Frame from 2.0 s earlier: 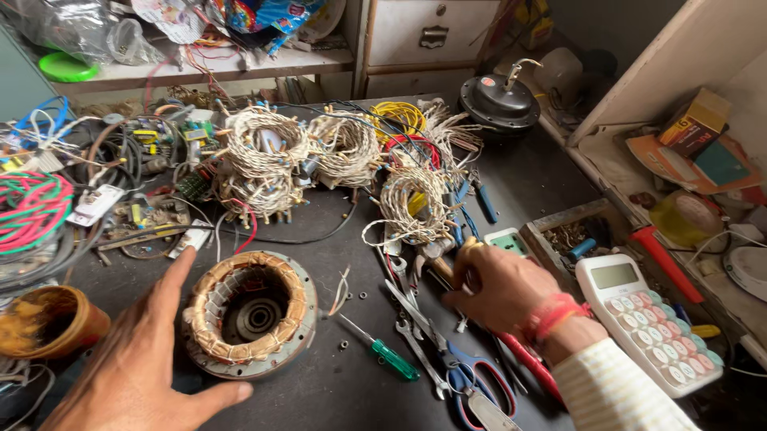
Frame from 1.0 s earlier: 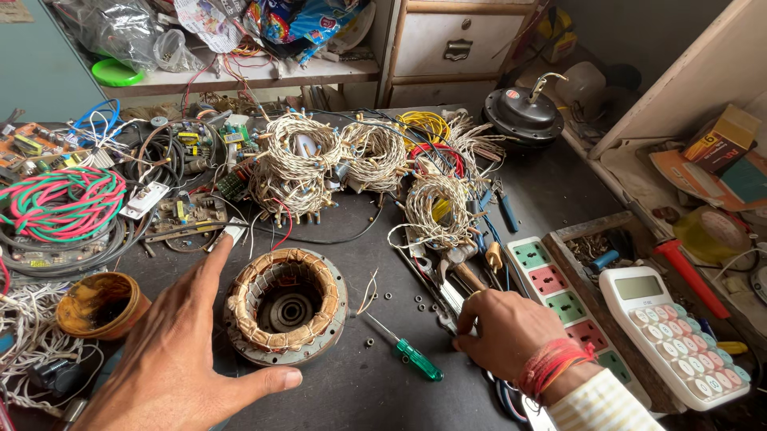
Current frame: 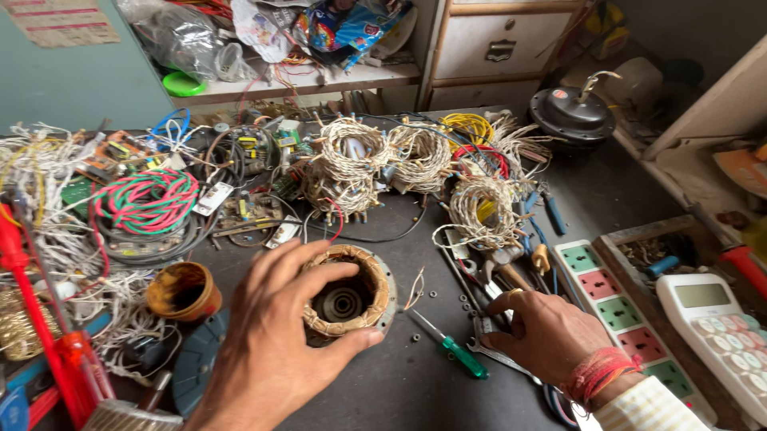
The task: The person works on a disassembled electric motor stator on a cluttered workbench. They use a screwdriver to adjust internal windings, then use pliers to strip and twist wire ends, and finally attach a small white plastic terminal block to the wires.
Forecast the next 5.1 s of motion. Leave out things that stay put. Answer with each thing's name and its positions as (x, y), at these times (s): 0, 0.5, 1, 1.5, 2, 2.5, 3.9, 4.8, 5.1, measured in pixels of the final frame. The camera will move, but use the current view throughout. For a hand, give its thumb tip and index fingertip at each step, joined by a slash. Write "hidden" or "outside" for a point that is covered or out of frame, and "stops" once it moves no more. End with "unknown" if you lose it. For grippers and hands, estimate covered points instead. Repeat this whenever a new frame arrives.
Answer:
small steel razor blade: hidden hidden hidden (490, 272) (450, 325) (458, 334) stops
left hand: (372, 335)/(344, 270) (389, 316)/(379, 289) (384, 301)/(372, 295) (382, 311)/(374, 299) (376, 306)/(375, 293) (380, 316)/(381, 301) (383, 319)/(385, 305) (385, 313)/(386, 297) (385, 316)/(388, 298)
right hand: (481, 340)/(491, 311) (482, 340)/(489, 309) (483, 335)/(494, 309) (490, 289)/(478, 274) (458, 330)/(456, 320) (443, 315)/(450, 296) (404, 319)/(398, 298) stops

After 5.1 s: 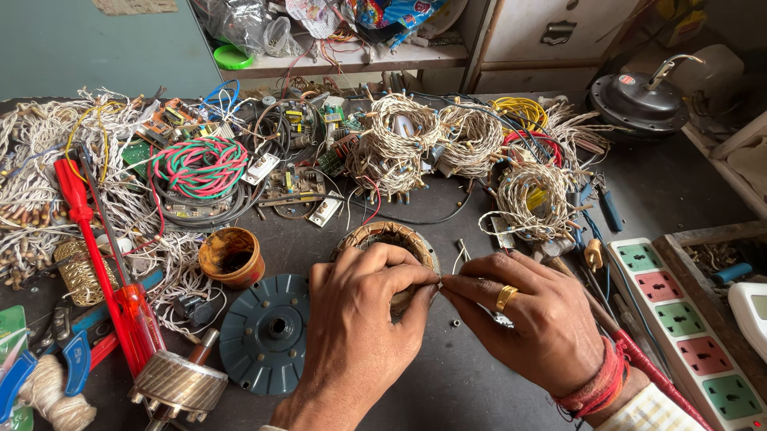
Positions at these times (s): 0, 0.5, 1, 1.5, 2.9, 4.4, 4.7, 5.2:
right hand: (453, 301)/(448, 278) (444, 293)/(443, 285) (457, 298)/(449, 275) (459, 275)/(450, 276) (450, 299)/(448, 273) (486, 278)/(465, 298) (470, 306)/(468, 273) (458, 291)/(456, 287)

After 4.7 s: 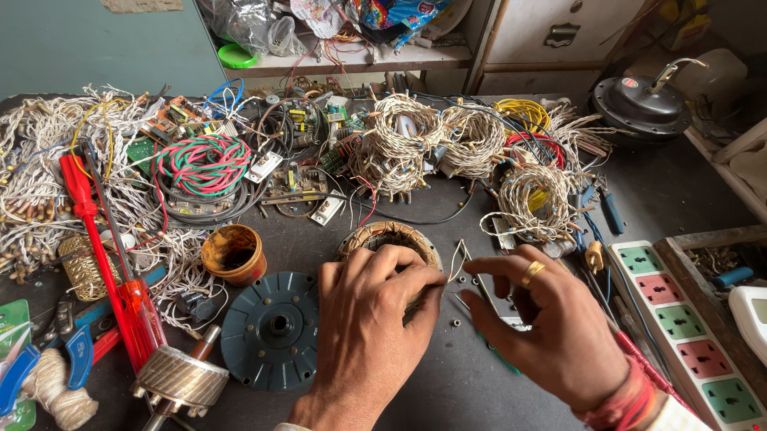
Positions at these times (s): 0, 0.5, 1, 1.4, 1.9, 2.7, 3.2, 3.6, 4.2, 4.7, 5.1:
small steel razor blade: (515, 323) (515, 323) (515, 323) (515, 323) (515, 323) (516, 318) (514, 316) (515, 318) (495, 304) (448, 307) (467, 322)
left hand: (440, 292)/(438, 280) (439, 290)/(437, 279) (438, 292)/(435, 278) (437, 294)/(435, 277) (440, 288)/(436, 279) (452, 282)/(445, 273) (432, 304)/(428, 266) (409, 302)/(418, 269) (410, 303)/(420, 282) (406, 320)/(422, 293) (405, 341)/(411, 302)
right hand: (471, 306)/(470, 272) (460, 291)/(458, 287) (465, 305)/(458, 281) (453, 300)/(454, 283) (507, 288)/(513, 274) (506, 324)/(510, 301) (504, 319)/(512, 303) (504, 322)/(519, 304) (497, 287)/(483, 286) (446, 305)/(438, 298) (463, 303)/(459, 303)

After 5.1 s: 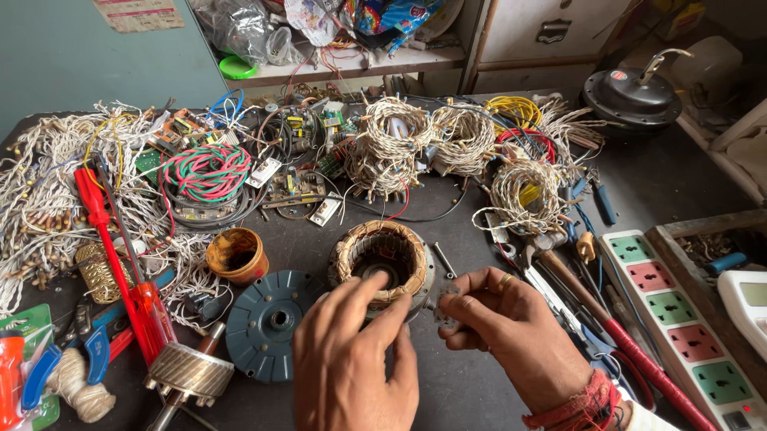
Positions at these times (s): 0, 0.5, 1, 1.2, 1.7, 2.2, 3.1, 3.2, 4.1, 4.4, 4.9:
small steel razor blade: (447, 306) (434, 305) (432, 304) (430, 306) (434, 304) (433, 287) (422, 293) (423, 293) (445, 303) stops
left hand: (399, 332)/(403, 294) (405, 341)/(419, 303) (401, 338)/(411, 302) (402, 335)/(414, 305) (398, 327)/(416, 300) (410, 332)/(417, 309) (407, 335)/(415, 319) (407, 333)/(416, 317) (388, 330)/(405, 300) stops
right hand: (455, 295)/(452, 296) (444, 300)/(439, 301) (443, 298)/(434, 301) (440, 301)/(431, 303) (451, 299)/(437, 301) (442, 285)/(431, 280) (426, 303)/(419, 299) (427, 305)/(420, 303) (436, 309)/(432, 302) stops

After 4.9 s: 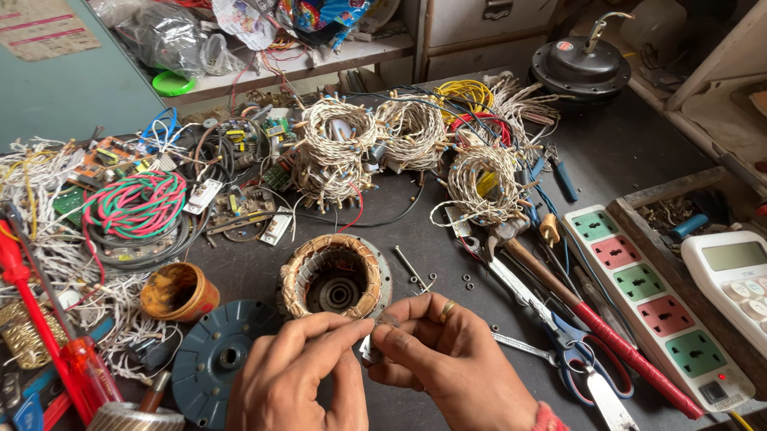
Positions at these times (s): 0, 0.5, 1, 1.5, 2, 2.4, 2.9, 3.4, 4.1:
small steel razor blade: (376, 338) (385, 293) hidden hidden hidden (409, 265) (389, 301) (367, 363) (360, 351)
left hand: (343, 351)/(362, 325) (364, 352)/(376, 332) (373, 334)/(381, 328) (369, 350)/(379, 330) (367, 360)/(378, 340) (374, 362)/(371, 351) (355, 364)/(354, 343) (311, 356)/(334, 330) (325, 356)/(348, 332)
right hand: (388, 331)/(385, 324) (392, 311)/(378, 270) (388, 321)/(370, 310) (388, 332)/(371, 328) (387, 345)/(369, 334) (421, 278)/(410, 260) (398, 314)/(391, 300) (382, 351)/(382, 342) (378, 344)/(380, 338)

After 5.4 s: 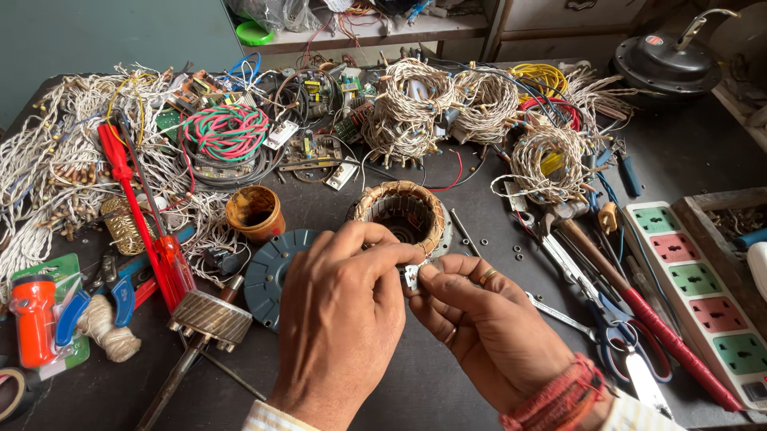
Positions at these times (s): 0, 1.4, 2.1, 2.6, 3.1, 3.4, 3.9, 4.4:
small steel razor blade: (415, 275) (411, 259) (448, 257) (443, 263) (430, 263) (423, 264) (425, 260) (430, 241)
left hand: (390, 258)/(409, 255) (395, 272)/(396, 243) (409, 235)/(393, 253) (407, 232)/(394, 258) (412, 237)/(401, 262) (412, 239)/(405, 269) (361, 193)/(413, 251) (346, 187)/(406, 233)
right hand: (442, 275)/(434, 272) (432, 264)/(423, 245) (452, 263)/(450, 244) (454, 265)/(445, 257) (437, 263)/(435, 264) (433, 257)/(430, 264) (433, 258)/(420, 259) (446, 244)/(435, 242)

